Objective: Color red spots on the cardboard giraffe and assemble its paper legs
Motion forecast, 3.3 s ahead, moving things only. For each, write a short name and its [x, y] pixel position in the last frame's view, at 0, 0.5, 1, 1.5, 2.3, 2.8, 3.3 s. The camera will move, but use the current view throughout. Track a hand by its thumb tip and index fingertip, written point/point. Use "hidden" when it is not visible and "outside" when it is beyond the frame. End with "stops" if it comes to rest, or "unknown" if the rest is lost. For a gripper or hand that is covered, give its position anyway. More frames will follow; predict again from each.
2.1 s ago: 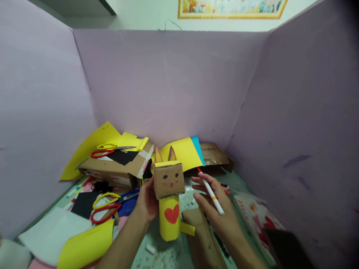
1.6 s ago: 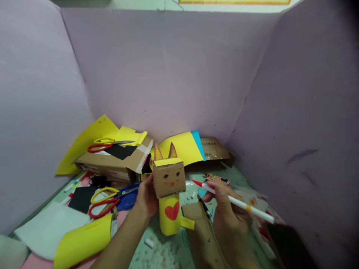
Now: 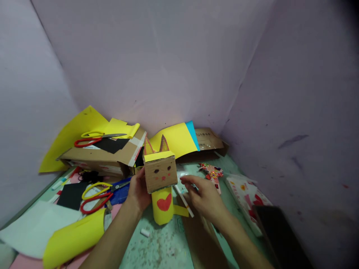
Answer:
right hand: [187, 185]/[178, 180] [191, 180]/[185, 174] [173, 192]/[174, 168] [176, 190]/[175, 169] [181, 184]/[182, 167] [196, 179]/[193, 173] [206, 178]/[202, 178]

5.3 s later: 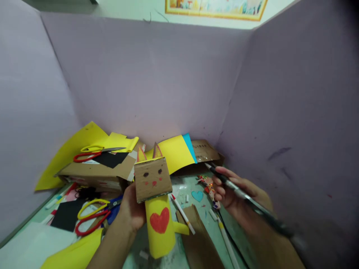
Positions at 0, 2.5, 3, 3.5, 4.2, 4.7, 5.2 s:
cardboard animal figure with yellow body: [155, 198] [160, 202] stops
black pen: [250, 201] [216, 203] [214, 203] [213, 203] [214, 204] [215, 201] [214, 204]
left hand: [149, 181]/[153, 181] [152, 179]/[166, 178] stops
right hand: [229, 179]/[216, 170] [182, 186]/[180, 192] stops

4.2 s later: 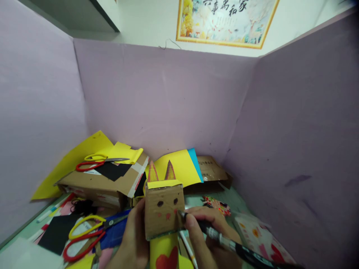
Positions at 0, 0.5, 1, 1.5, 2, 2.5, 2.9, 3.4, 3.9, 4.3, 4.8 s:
black pen: [231, 245] [232, 241] [232, 245] [230, 245] [232, 242] [230, 244] [232, 242] [235, 242] [225, 248] stops
right hand: [191, 215]/[188, 224] [192, 213]/[188, 220] [191, 215]/[188, 223] [190, 214]/[188, 223] [191, 213]/[188, 221] [191, 214]/[187, 222] [190, 214]/[188, 221] [193, 213]/[190, 222] [185, 220]/[182, 228] stops

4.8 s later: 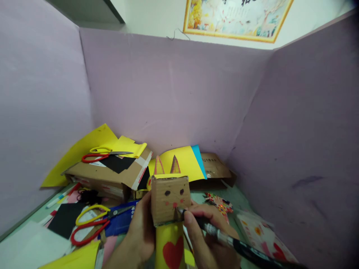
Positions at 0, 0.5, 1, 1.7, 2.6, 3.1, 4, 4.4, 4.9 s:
cardboard animal figure with yellow body: [171, 220] [171, 220] [171, 220] [171, 221] [171, 221] [172, 223] [176, 226] stops
black pen: [230, 241] [230, 241] [231, 238] [229, 241] [230, 240] [233, 244] [231, 245] [230, 244] [243, 235]
left hand: [162, 187]/[173, 187] [162, 188]/[173, 186] [162, 190]/[173, 197] [163, 190]/[173, 187] [161, 190]/[174, 189] [163, 191]/[175, 190] [165, 191]/[181, 195] [164, 192]/[179, 195] [165, 192]/[176, 193]
right hand: [188, 212]/[187, 218] [188, 213]/[186, 219] [190, 211]/[188, 220] [187, 213]/[185, 220] [188, 212]/[185, 220] [190, 215]/[188, 220] [188, 215]/[186, 223] [189, 214]/[186, 223] [195, 209]/[193, 221]

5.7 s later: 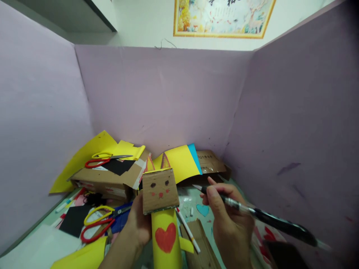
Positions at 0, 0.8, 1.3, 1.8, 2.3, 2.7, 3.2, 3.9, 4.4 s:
white marker with red tip: [188, 230] [188, 230] [188, 230] [184, 216] [220, 182] [218, 181] [208, 198] [192, 188] [183, 193]
black pen: [252, 211] [219, 239] [223, 264] [219, 252] [214, 235] stops
left hand: [155, 190]/[164, 192] [151, 188]/[158, 182] [157, 188]/[162, 191] [158, 189]/[166, 193] [159, 188]/[165, 194] [160, 188]/[166, 193] [161, 187]/[171, 192] [161, 187]/[174, 189] [160, 188]/[171, 193]
right hand: [208, 189]/[208, 195] [195, 214]/[190, 216] [205, 225]/[195, 223] [185, 217]/[188, 215] [218, 179]/[208, 175] [221, 180]/[221, 195] [199, 200]/[196, 197] [188, 200]/[184, 202] [186, 201]/[182, 205]

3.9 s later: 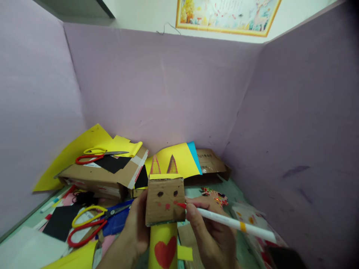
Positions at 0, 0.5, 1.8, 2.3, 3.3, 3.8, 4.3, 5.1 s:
cardboard animal figure with yellow body: [165, 221] [165, 221] [166, 221] [168, 223] [162, 219] [162, 219] [159, 216] [163, 218]
white marker with red tip: hidden hidden [211, 224] [234, 216] outside outside hidden hidden
black pen: [217, 245] [217, 245] [217, 245] [217, 245] [217, 245] [208, 224] [292, 202] [223, 221]
left hand: [159, 188]/[173, 190] [157, 189]/[170, 195] [157, 190]/[171, 195] [161, 189]/[170, 193] [156, 193]/[159, 192] [156, 192]/[160, 192] [156, 192]/[159, 194] [162, 192]/[169, 192]
right hand: [190, 205]/[185, 208] [187, 206]/[183, 211] [187, 207]/[182, 211] [198, 198]/[191, 207] outside [201, 230]/[203, 226] [230, 182]/[219, 167] [188, 201]/[189, 199]

